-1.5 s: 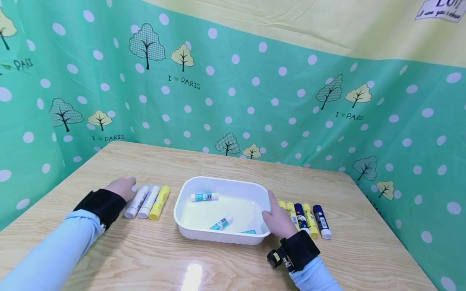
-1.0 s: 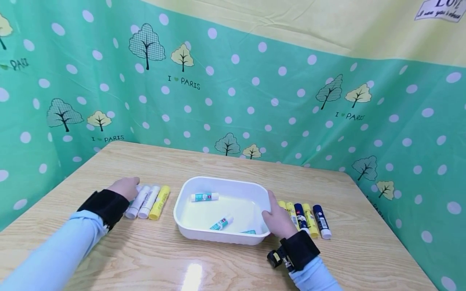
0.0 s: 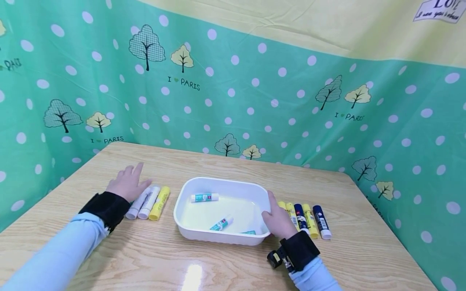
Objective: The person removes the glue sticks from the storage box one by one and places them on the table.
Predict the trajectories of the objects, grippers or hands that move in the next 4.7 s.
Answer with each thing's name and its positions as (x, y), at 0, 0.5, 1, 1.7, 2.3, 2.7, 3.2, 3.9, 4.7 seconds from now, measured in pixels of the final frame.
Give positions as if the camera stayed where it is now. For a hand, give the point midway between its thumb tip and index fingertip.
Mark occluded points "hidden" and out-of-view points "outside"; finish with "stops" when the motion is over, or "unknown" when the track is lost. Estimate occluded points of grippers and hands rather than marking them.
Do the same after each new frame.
teal and white glue stick: (205, 197) (205, 197) (205, 197) (209, 199) (213, 200) (214, 201) (214, 200) (214, 189) (166, 180)
left hand: (141, 173) (181, 161) (223, 170) (210, 199) (205, 204) (205, 203) (208, 205) (209, 195) (161, 186)

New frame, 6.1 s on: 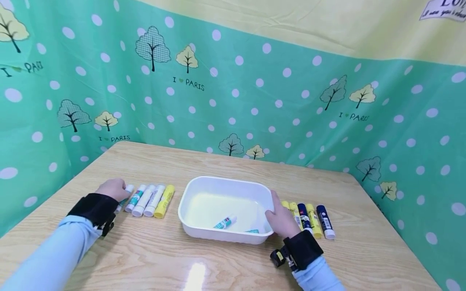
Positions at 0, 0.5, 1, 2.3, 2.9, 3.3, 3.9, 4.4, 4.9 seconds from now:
teal and white glue stick: (225, 223) (225, 223) (225, 223) (225, 223) (225, 223) (225, 223) (225, 222) (228, 214) (234, 201)

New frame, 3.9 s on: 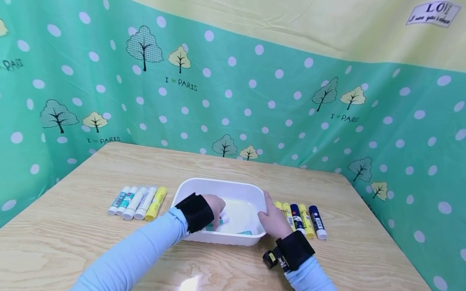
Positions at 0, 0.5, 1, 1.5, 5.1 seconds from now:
teal and white glue stick: (217, 223) (221, 216) (226, 202) (214, 180) (110, 200)
left hand: (212, 225) (215, 217) (223, 207) (210, 185) (107, 188)

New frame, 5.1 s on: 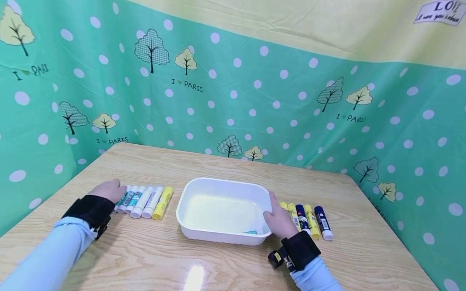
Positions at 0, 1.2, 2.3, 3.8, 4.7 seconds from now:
teal and white glue stick: (250, 232) (250, 232) (248, 230) (252, 214) (190, 167)
left hand: (116, 187) (235, 181) (246, 232) (248, 218) (186, 173)

